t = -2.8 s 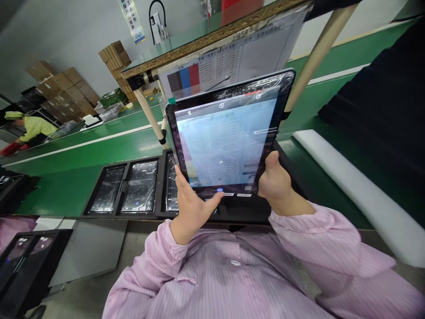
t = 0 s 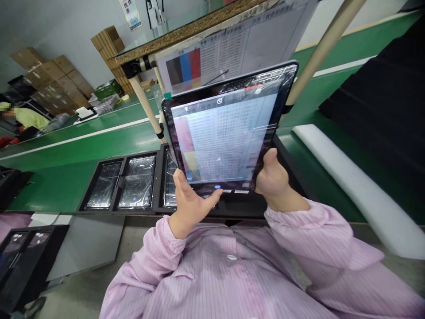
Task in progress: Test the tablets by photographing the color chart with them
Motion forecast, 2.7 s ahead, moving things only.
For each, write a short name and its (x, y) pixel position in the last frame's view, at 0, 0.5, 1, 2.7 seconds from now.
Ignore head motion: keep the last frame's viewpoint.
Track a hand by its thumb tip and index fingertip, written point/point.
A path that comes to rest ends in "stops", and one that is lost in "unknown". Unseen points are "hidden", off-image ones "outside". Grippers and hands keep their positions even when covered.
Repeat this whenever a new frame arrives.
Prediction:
black tablet with protective film: (226, 135) (225, 134) hidden (259, 167)
left hand: (219, 190)/(178, 174) (221, 191)/(175, 173) (194, 186)/(163, 164) (219, 193)/(222, 177)

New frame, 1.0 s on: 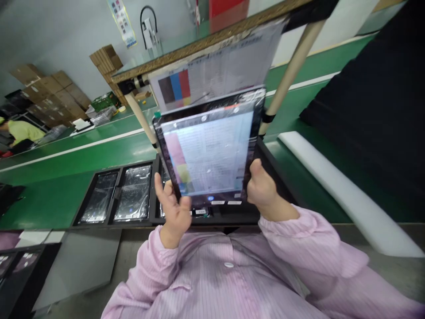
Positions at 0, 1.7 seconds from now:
left hand: (187, 194)/(158, 174) (212, 200)/(214, 184)

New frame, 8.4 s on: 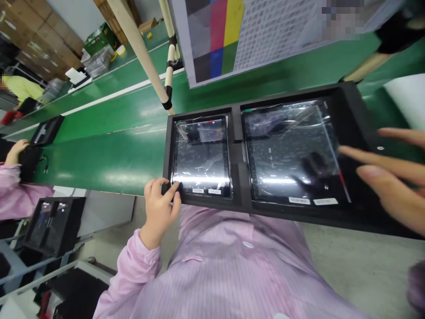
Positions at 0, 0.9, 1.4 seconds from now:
left hand: (174, 191)/(178, 183) (171, 173)/(164, 160) (164, 172)/(160, 161)

